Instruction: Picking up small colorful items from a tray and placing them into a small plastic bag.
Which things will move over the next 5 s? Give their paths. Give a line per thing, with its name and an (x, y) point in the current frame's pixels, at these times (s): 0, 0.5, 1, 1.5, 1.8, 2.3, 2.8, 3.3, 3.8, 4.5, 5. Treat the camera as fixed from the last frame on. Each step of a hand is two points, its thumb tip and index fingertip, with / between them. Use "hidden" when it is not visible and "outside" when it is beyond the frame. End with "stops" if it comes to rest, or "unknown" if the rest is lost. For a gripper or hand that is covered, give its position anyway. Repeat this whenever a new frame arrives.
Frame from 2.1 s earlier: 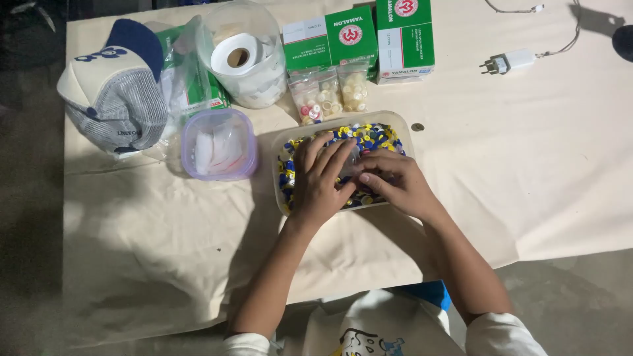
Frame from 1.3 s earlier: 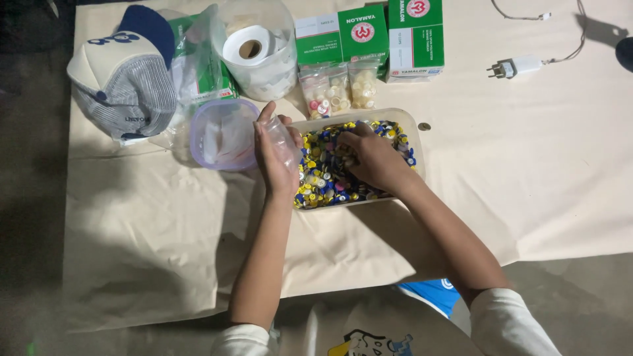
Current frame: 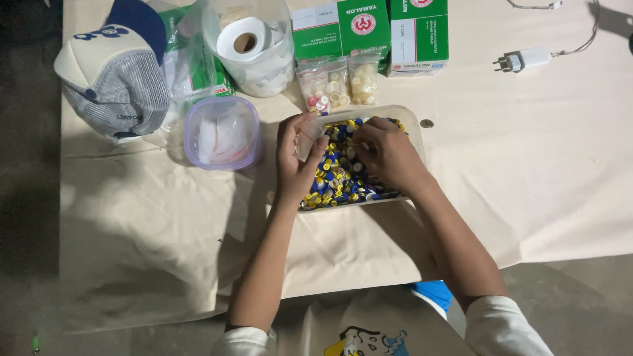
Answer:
small clear zip bag: (310, 137) (321, 141) (322, 144) (325, 143) (326, 144) (333, 148) (335, 147) (281, 139) stops
small white button: hidden hidden hidden hidden hidden hidden (342, 143) (291, 160) stops
left hand: (326, 136)/(311, 114) (343, 146)/(324, 117) (348, 146)/(328, 118) (351, 147)/(330, 121) (352, 150)/(331, 122) (352, 155)/(339, 128) (356, 156)/(341, 128) (249, 124)/(276, 107) (252, 124)/(277, 106) (255, 123)/(279, 104) (258, 121)/(282, 104)
right hand: (359, 148)/(354, 143) (358, 142)/(354, 139) (357, 144)/(351, 138) (364, 134)/(355, 127) (360, 135)/(352, 128) (356, 138)/(353, 135) (358, 133)/(363, 124) (356, 150)/(345, 142) (358, 139)/(358, 128) (352, 151)/(353, 146) (359, 139)/(350, 135)

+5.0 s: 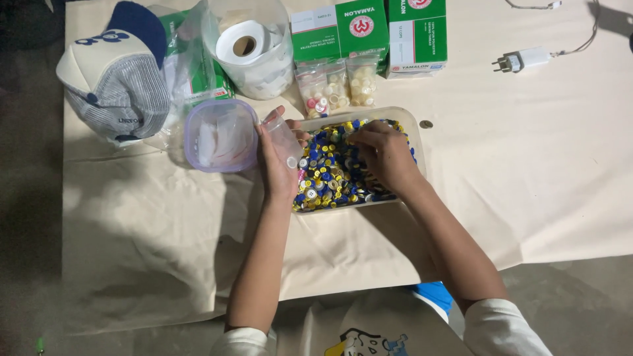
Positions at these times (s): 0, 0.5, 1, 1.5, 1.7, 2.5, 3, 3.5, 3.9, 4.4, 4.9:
small clear zip bag: (283, 141) (284, 144) (294, 143) (333, 152) (334, 154) (329, 150) (331, 152) (339, 154) (323, 161) (320, 128) (250, 123)
left hand: (257, 126)/(281, 109) (259, 127)/(282, 112) (274, 128)/(291, 115) (360, 165)/(339, 131) (361, 166)/(341, 132) (355, 159)/(333, 130) (354, 158)/(338, 130) (362, 163)/(344, 133) (295, 145)/(322, 128) (325, 142)/(324, 146) (273, 133)/(268, 130)
right hand: (358, 143)/(349, 139) (348, 149)/(340, 145) (358, 136)/(355, 132) (369, 124)/(370, 122) (367, 129)/(371, 127) (372, 122)/(378, 139) (369, 123)/(367, 134) (355, 141)/(355, 134) (337, 170)/(333, 137) (345, 156)/(342, 138) (309, 194)/(302, 181)

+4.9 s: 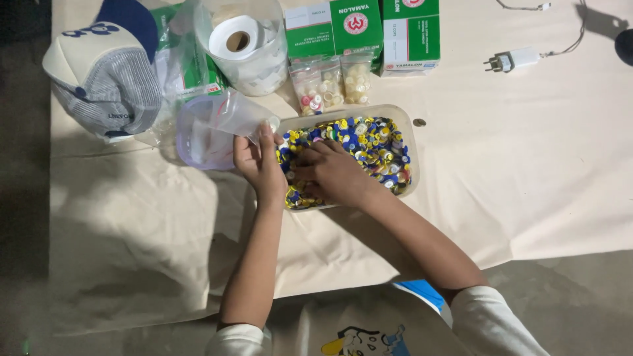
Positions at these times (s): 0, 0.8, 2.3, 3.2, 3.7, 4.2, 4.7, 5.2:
small clear zip bag: (244, 117) (245, 114) (307, 121) (322, 134) (323, 133) (316, 129) (320, 138) (320, 134)
left hand: (267, 128)/(262, 124) (265, 125)/(263, 121) (307, 131)/(308, 128) (336, 146)/(324, 115) (337, 147)/(323, 119) (334, 141)/(315, 114) (338, 146)/(320, 129) (340, 144)/(321, 113)
right hand: (303, 190)/(297, 176) (338, 142)/(321, 137) (359, 115)/(349, 101) (352, 157)/(348, 152) (355, 126)/(356, 125) (358, 131)/(355, 127) (347, 157)/(336, 149) (348, 151)/(341, 145)

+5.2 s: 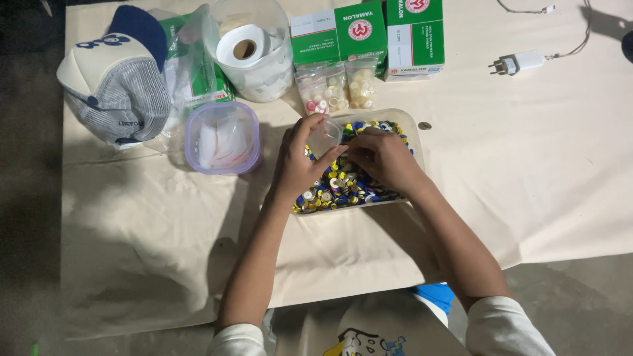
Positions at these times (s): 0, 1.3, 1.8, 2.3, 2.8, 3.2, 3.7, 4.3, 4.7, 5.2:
small clear zip bag: (324, 138) (325, 144) (326, 132) (287, 102) (282, 102) (286, 103) (289, 102) (292, 107) (289, 131) (321, 142)
left hand: (345, 148)/(326, 118) (336, 155)/(324, 128) (325, 149)/(317, 130) (307, 118)/(302, 122) (303, 119)/(298, 123) (306, 120)/(300, 124) (309, 123)/(299, 122) (310, 125)/(301, 123) (326, 140)/(317, 127) (318, 152)/(318, 129)
right hand: (352, 155)/(346, 149) (350, 147)/(347, 136) (341, 154)/(350, 158) (363, 149)/(370, 132) (349, 154)/(333, 143) (342, 173)/(333, 159) (361, 134)/(346, 121) (358, 154)/(349, 142) (352, 150)/(340, 146) (352, 152)/(342, 144)

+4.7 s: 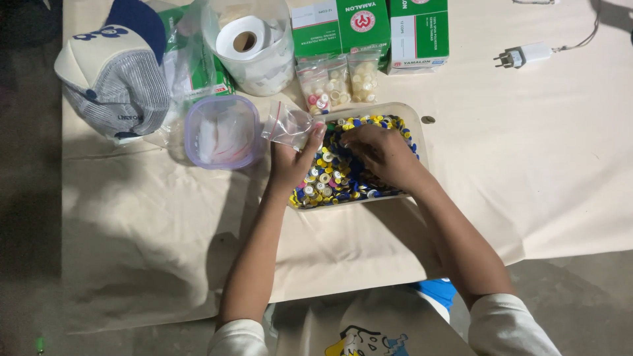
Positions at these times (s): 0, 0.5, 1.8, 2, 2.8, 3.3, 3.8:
small clear zip bag: (291, 127) (323, 138) (334, 141) (335, 142) stops
left hand: (328, 136)/(319, 122) (320, 147)/(320, 124) (350, 152)/(334, 122) (351, 153)/(336, 122) (353, 158)/(343, 130) (354, 159)/(343, 130) (342, 160)/(335, 137)
right hand: (354, 146)/(342, 141) (354, 148)/(344, 139) (371, 127)/(364, 123) (369, 132)/(361, 129) (352, 142)/(351, 135) (364, 129)/(353, 129) (348, 144)/(338, 136)

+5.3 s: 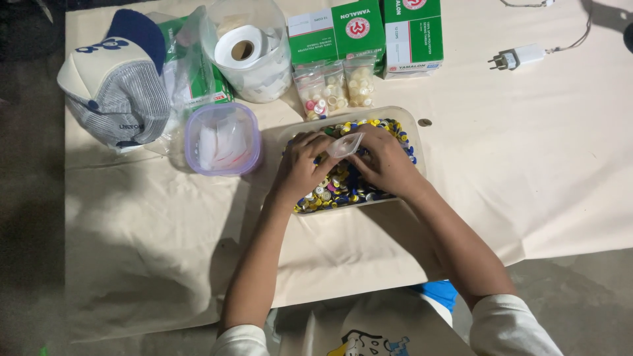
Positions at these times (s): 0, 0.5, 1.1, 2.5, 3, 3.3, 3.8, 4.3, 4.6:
right hand: (345, 153)/(345, 146) (348, 151)/(349, 147) (350, 150)/(359, 151) (348, 144)/(358, 147) (341, 155)/(344, 144) (351, 141)/(352, 138) (344, 157)/(346, 150) (349, 150)/(351, 144) (352, 146)/(356, 146)

